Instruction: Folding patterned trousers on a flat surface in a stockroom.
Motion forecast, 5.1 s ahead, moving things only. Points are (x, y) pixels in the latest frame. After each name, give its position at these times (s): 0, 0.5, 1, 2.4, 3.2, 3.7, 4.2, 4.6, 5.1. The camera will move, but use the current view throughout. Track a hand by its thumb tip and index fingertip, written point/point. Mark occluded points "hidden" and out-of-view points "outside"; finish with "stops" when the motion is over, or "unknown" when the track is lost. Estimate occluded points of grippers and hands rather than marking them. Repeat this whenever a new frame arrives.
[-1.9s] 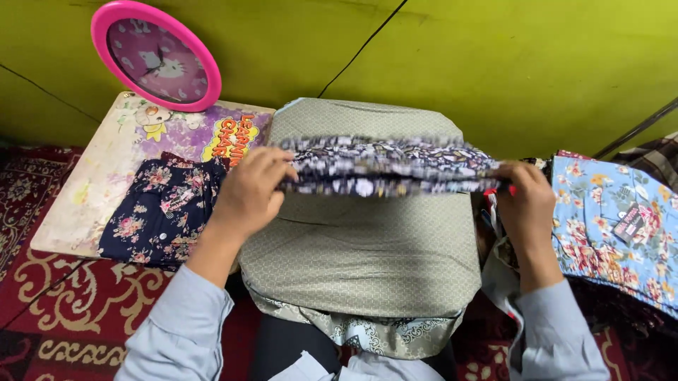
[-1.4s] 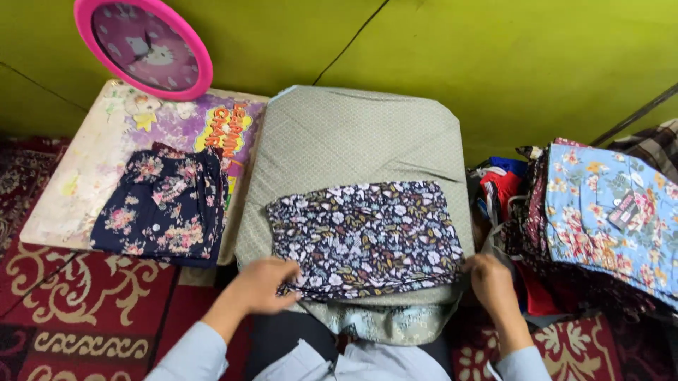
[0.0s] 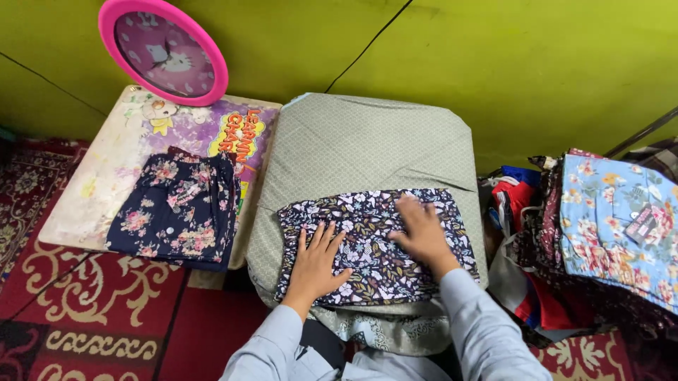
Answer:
left hand: (348, 271)/(343, 233) (349, 264)/(344, 233) (340, 265)/(318, 229) (334, 266)/(317, 233) (337, 256)/(321, 220) (333, 255)/(319, 217) (336, 257)/(321, 220) (335, 257)/(319, 219) (315, 250)/(316, 204)
right hand: (385, 236)/(397, 202) (364, 274)/(384, 232) (417, 278)/(432, 239) (455, 286)/(453, 283) (411, 264)/(427, 234) (398, 231)/(414, 202) (370, 222)/(380, 191) (363, 274)/(375, 231) (413, 275)/(430, 242)

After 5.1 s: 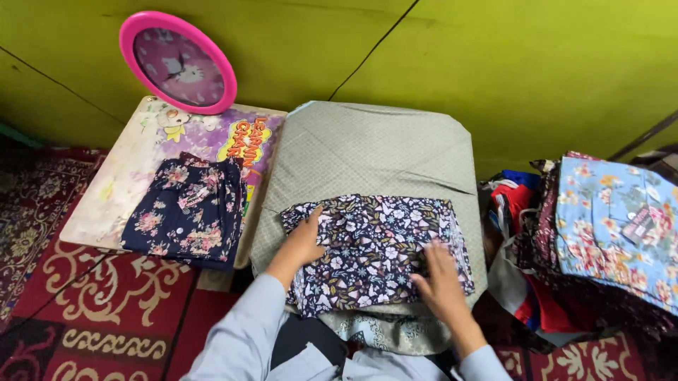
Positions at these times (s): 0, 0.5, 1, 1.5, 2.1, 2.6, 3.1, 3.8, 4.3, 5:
left hand: (316, 250)/(318, 206) (401, 229)/(384, 195) (360, 296)/(354, 256) (352, 299)/(353, 294) (353, 280)/(351, 280) (361, 286)/(357, 281) (351, 259)/(329, 221) (351, 264)/(330, 222) (351, 262)/(328, 222) (313, 283)/(297, 252)
right hand: (412, 275)/(428, 243) (508, 263)/(458, 241) (453, 237)/(452, 206) (421, 315)/(425, 273) (467, 239)/(448, 235) (467, 274)/(463, 251) (369, 269)/(375, 229) (407, 212)/(426, 190) (427, 278)/(449, 244) (469, 292)/(464, 284)

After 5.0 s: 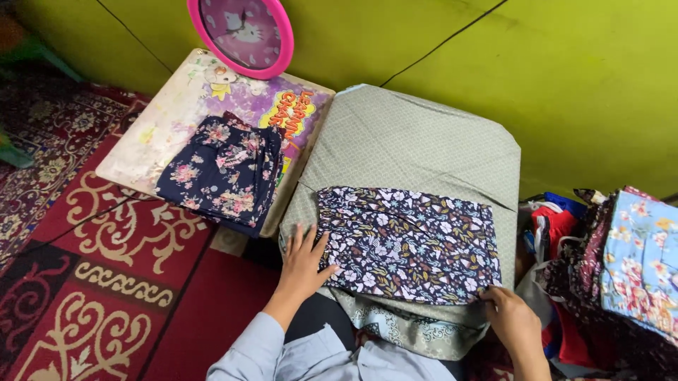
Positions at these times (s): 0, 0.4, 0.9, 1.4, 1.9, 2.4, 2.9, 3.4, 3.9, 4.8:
dark trousers with small leaf and flower print: (408, 244) (403, 247) (403, 245) (403, 245) (403, 245) (403, 245) (403, 245) (394, 247) (371, 242) (384, 228)
left hand: (336, 267)/(325, 233) (341, 276)/(339, 247) (358, 243)/(346, 215) (369, 261)/(360, 217) (370, 266)/(365, 226) (366, 266)/(364, 225) (370, 266)/(367, 225) (368, 268)/(365, 228) (362, 260)/(362, 228) (411, 170)/(421, 175)
right hand: (489, 308)/(485, 299) (487, 296)/(486, 295) (378, 265)/(395, 231) (381, 258)/(406, 232) (382, 220)/(407, 196) (430, 269)/(460, 251) (455, 236)/(486, 217) (473, 267)/(477, 247) (385, 267)/(406, 238) (424, 270)/(425, 262)

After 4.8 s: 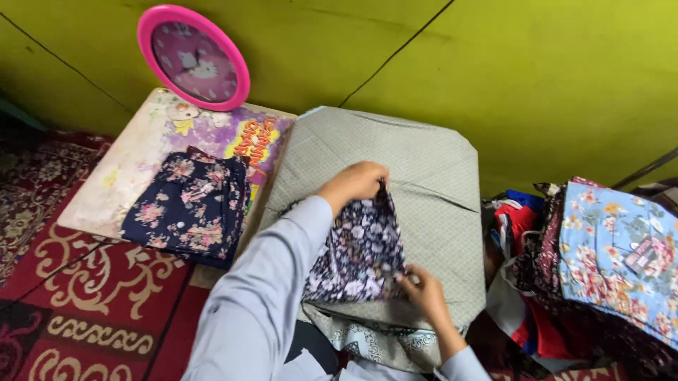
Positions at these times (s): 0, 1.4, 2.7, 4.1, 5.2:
dark trousers with small leaf and flower print: (355, 243) (370, 248) stops
left hand: (374, 184)/(384, 187) (367, 269)/(368, 243) (370, 248)/(359, 218) (354, 276)/(344, 241) (378, 261)/(367, 225)
right hand: (399, 281)/(401, 272) (371, 264)/(376, 243) (373, 239)/(385, 217) (387, 286)/(402, 255) (376, 246)/(396, 219)

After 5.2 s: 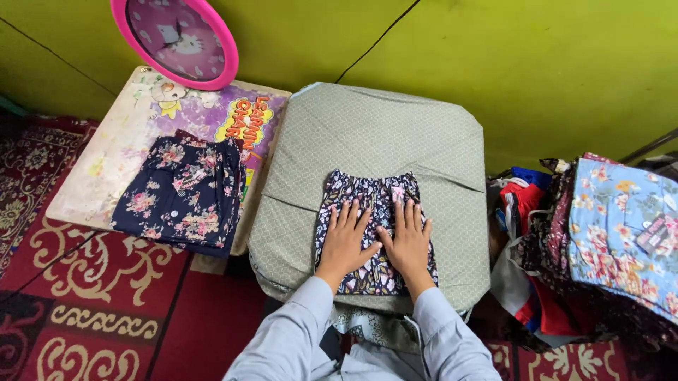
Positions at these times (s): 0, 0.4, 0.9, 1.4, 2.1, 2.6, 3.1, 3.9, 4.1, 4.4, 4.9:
dark trousers with small leaf and flower print: (373, 232) (373, 232) (373, 232) (374, 231) (184, 167) (180, 192) stops
light blue floral trousers: (625, 231) (625, 231) (625, 231) (625, 231) hidden hidden (638, 223) (623, 244) (480, 251) (366, 273) (370, 270)
left hand: (380, 244)/(368, 208) (367, 270)/(356, 231) (349, 268)/(313, 229) (335, 246)/(323, 210) (130, 159)/(137, 123) (220, 228)/(208, 198) (302, 200)/(303, 165) (554, 225)/(531, 210) (384, 195)/(372, 181) (282, 234)/(265, 208) (294, 249)/(277, 239)
right hand: (378, 229)/(397, 201) (387, 255)/(412, 229) (393, 259)/(421, 236) (419, 253)/(419, 226) (241, 190)/(235, 163) (238, 273)/(227, 252) (551, 264)/(559, 244) (553, 240)/(544, 254) (433, 260)/(429, 248) (434, 263)/(435, 256) (441, 283)/(454, 269)

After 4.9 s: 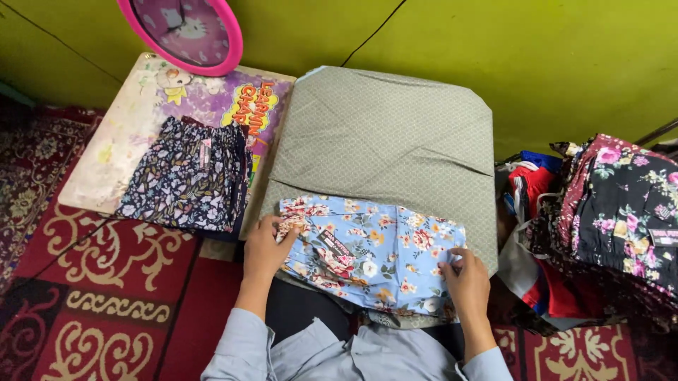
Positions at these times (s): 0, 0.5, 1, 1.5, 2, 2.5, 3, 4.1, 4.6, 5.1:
light blue floral trousers: (371, 254) (375, 256) (369, 255) (369, 255) (382, 201) (399, 166) (391, 190) (382, 211) stops
left hand: (295, 233)/(279, 223) (286, 224)/(279, 214) (287, 243)/(278, 228) (297, 247)/(288, 221) (299, 165)/(289, 161) (306, 190)/(303, 182) (311, 226)/(307, 215) (357, 260)/(350, 206) (361, 258)/(350, 209) (339, 261)/(344, 259)
right hand: (442, 267)/(454, 253) (481, 260)/(485, 251) (445, 274)/(465, 250) (440, 274)/(437, 256) (477, 197)/(477, 196) (495, 211)/(499, 193) (484, 243)/(480, 227) (429, 235)/(454, 211) (439, 201)/(446, 179) (453, 195)/(453, 187)

